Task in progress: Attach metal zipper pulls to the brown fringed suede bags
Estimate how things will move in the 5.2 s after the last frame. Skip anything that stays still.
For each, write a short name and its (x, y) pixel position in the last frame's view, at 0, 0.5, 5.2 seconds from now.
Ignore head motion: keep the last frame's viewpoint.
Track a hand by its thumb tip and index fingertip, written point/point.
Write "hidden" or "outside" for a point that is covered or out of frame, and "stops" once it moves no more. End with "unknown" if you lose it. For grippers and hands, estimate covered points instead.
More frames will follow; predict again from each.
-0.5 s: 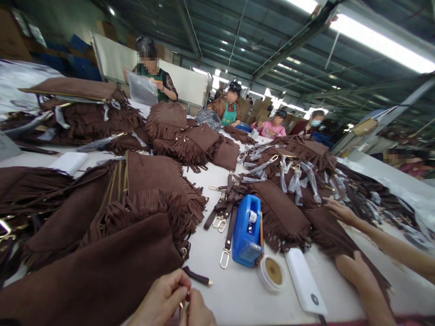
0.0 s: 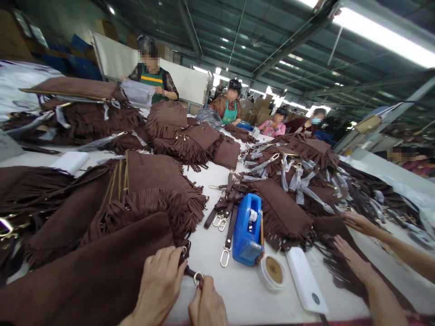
brown fringed suede bag: (95, 276) (90, 281) (86, 234)
left hand: (183, 261)/(184, 254) (174, 261)/(177, 264) (185, 243)/(181, 252)
right hand: (199, 288)/(196, 285) (207, 282)/(199, 282) unknown

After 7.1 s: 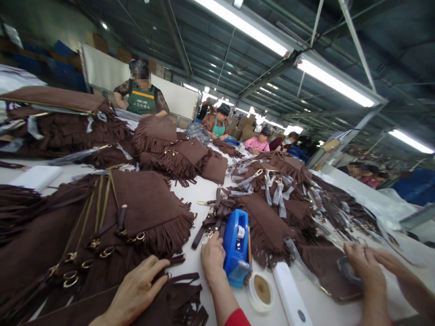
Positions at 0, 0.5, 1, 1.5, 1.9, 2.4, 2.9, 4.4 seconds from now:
brown fringed suede bag: (112, 306) (104, 311) (157, 297) outside outside outside outside outside
brown strap with metal clasp: (202, 235) (202, 233) (202, 241) (179, 267) (171, 298) (166, 320) outside (173, 295)
left hand: (165, 273)/(170, 267) (165, 272)/(168, 262) (166, 273)/(168, 262) (163, 266)/(168, 265) (178, 271)/(175, 282) (172, 302)/(167, 323) (158, 295)/(172, 287) (166, 283)/(162, 298)
right hand: (214, 243)/(213, 238) (215, 237)/(210, 232) (209, 248)/(201, 245) (189, 258)/(180, 259) (181, 276)/(171, 287) (173, 317)/(167, 319) outside (174, 295)/(169, 296)

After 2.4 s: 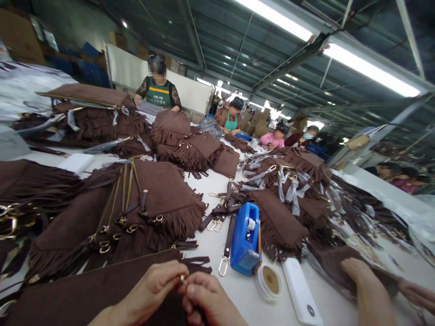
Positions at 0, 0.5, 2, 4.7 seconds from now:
brown fringed suede bag: (95, 294) (105, 292) (102, 310) outside
brown strap with metal clasp: (185, 285) (189, 298) (186, 268) (147, 280)
left hand: (187, 276)/(182, 292) (174, 270)/(186, 265) (181, 260)/(177, 272) (141, 299)/(146, 265)
right hand: (188, 287)/(183, 290) (185, 298)/(185, 312) (188, 272)/(183, 272) unknown

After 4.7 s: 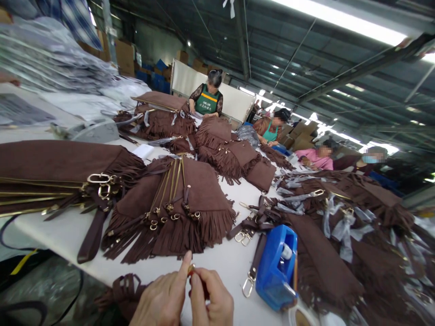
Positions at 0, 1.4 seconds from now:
brown fringed suede bag: (129, 303) (154, 315)
left hand: (179, 287)/(189, 258) (190, 276)/(189, 288)

